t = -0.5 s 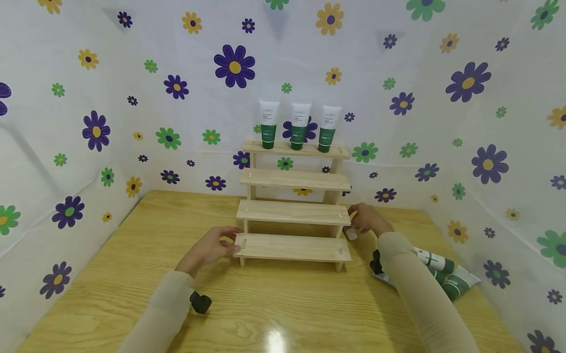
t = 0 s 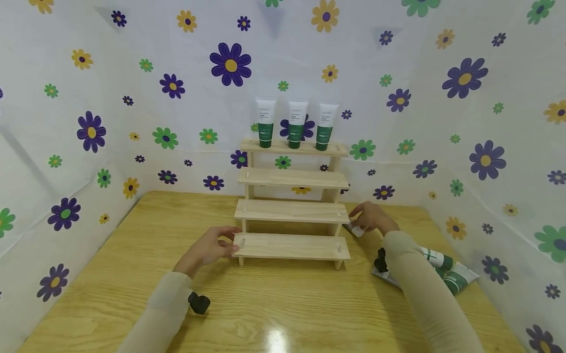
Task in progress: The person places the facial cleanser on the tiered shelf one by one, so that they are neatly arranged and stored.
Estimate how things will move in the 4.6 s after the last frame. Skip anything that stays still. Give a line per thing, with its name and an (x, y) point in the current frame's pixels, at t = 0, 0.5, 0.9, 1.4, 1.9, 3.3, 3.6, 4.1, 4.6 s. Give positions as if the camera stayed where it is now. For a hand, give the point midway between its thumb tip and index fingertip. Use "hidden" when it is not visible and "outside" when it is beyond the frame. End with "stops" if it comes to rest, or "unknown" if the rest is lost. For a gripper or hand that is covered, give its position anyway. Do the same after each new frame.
gray cleanser tube with white cap: (353, 227) (356, 225) (355, 227) (359, 227) (357, 225) (361, 218) (361, 216) (364, 204) (366, 194)
right hand: (350, 219) (353, 217) (349, 216) (354, 219) (354, 220) (364, 218) (365, 216) (368, 207) (370, 197)

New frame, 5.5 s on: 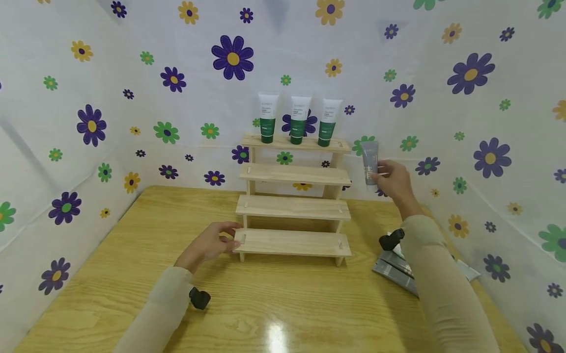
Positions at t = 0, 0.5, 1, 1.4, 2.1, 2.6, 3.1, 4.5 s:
gray cleanser tube with white cap: (371, 164) (352, 156) (350, 153) (349, 151) (337, 152) (321, 152) (311, 150) (285, 149)
right hand: (372, 169) (356, 161) (354, 159) (352, 158) (341, 157) (326, 156) (314, 155) (288, 156)

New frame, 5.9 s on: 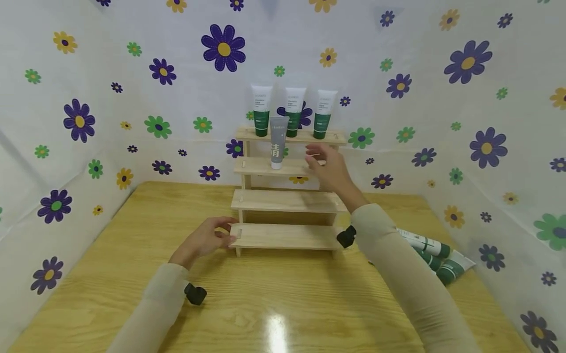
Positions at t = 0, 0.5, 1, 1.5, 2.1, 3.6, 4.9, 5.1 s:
gray cleanser tube with white cap: (402, 274) (402, 274) (402, 274) (402, 274) (402, 274) (383, 264) (360, 225) (357, 220)
right hand: (307, 152) (343, 176) (369, 206) (383, 232) (390, 256) (373, 260) (351, 218) (350, 212)

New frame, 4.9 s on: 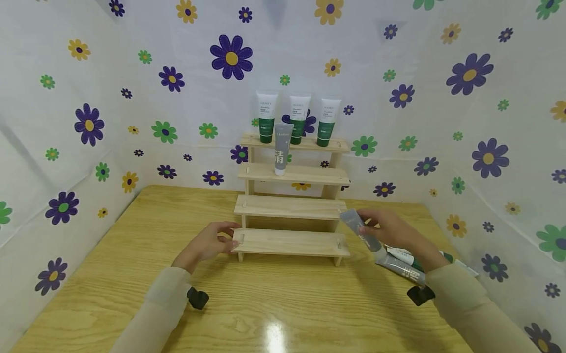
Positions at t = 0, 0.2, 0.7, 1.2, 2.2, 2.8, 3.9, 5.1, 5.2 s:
gray cleanser tube with white cap: (363, 231) (361, 226) (353, 209) (350, 193) (336, 168) (322, 160) (313, 151) stops
right hand: (354, 224) (352, 218) (349, 201) (348, 185) (335, 159) (323, 150) (316, 141) stops

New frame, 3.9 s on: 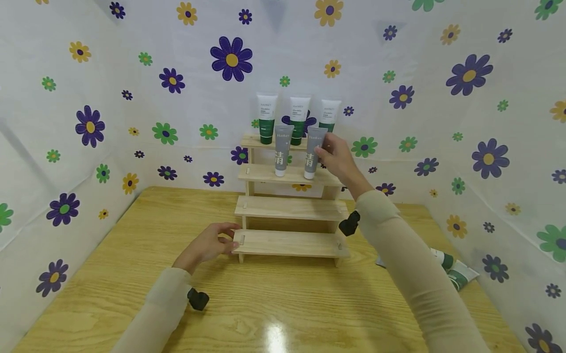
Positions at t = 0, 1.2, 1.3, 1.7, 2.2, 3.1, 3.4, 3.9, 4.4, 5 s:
white cleanser tube with green cap: (437, 256) (437, 256) (437, 256) (437, 256) (437, 256) (437, 256) (437, 256) (437, 256) (417, 248) (415, 243)
right hand: (316, 142) (314, 142) (314, 142) (315, 144) (329, 150) (396, 209) (413, 229) (419, 243) (418, 246) (414, 242)

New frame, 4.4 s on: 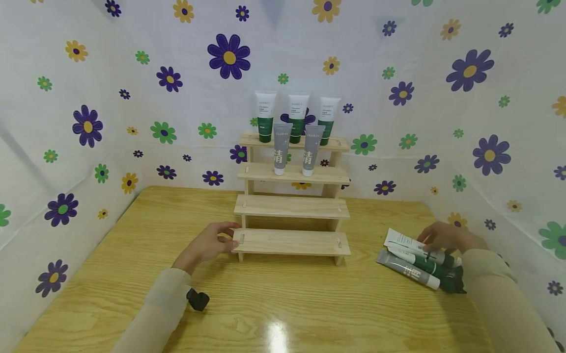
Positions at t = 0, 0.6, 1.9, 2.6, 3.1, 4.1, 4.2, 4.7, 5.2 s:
white cleanser tube with green cap: (417, 247) (414, 242) (393, 204) (384, 191) (372, 185) (347, 185) (346, 185) (338, 184) (328, 185)
right hand: (418, 244) (415, 240) (393, 204) (385, 192) (376, 186) (353, 186) (351, 187) (344, 187) (333, 187)

